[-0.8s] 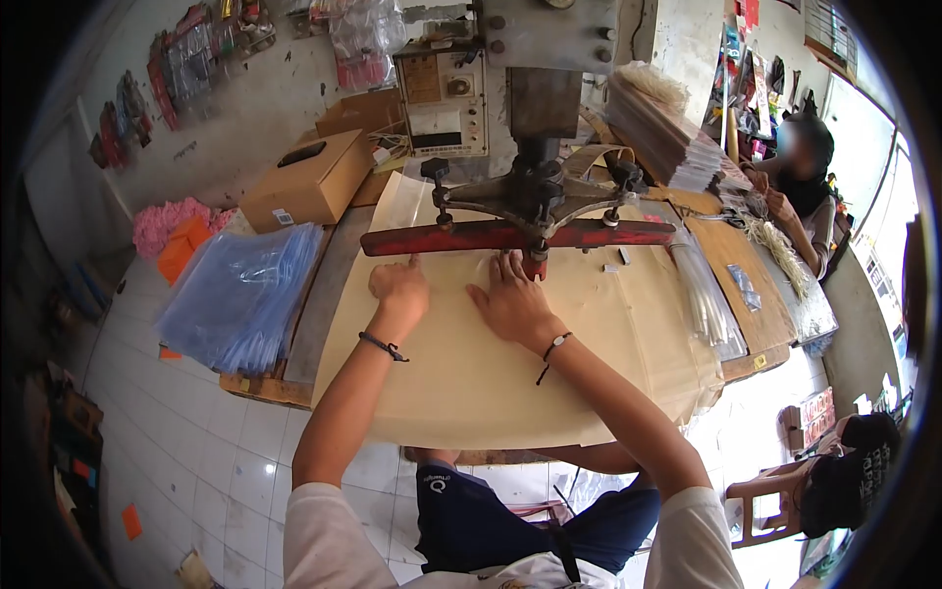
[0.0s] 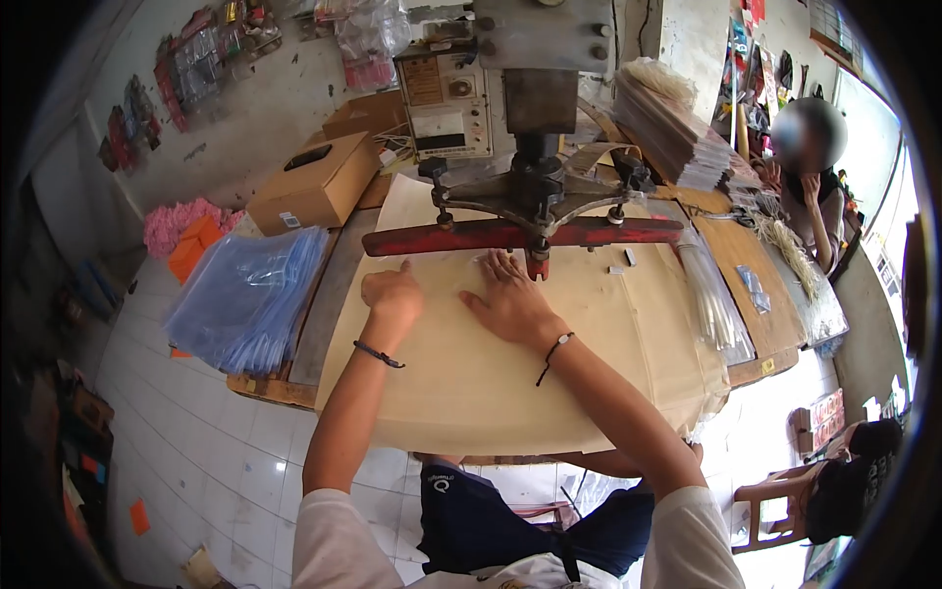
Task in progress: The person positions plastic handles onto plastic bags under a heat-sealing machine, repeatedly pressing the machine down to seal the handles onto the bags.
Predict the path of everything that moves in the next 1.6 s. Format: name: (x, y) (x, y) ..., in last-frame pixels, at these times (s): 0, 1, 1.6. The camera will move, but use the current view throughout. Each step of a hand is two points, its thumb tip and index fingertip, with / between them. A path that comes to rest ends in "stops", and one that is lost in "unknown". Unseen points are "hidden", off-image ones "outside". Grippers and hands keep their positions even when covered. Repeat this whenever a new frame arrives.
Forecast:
clear plastic bag: (450, 277) (503, 374) (536, 406)
left hand: (402, 296)/(400, 264) (462, 453)/(468, 412) (527, 403)/(534, 366)
right hand: (466, 294)/(488, 254) (625, 364)/(615, 361) (607, 358)/(607, 341)

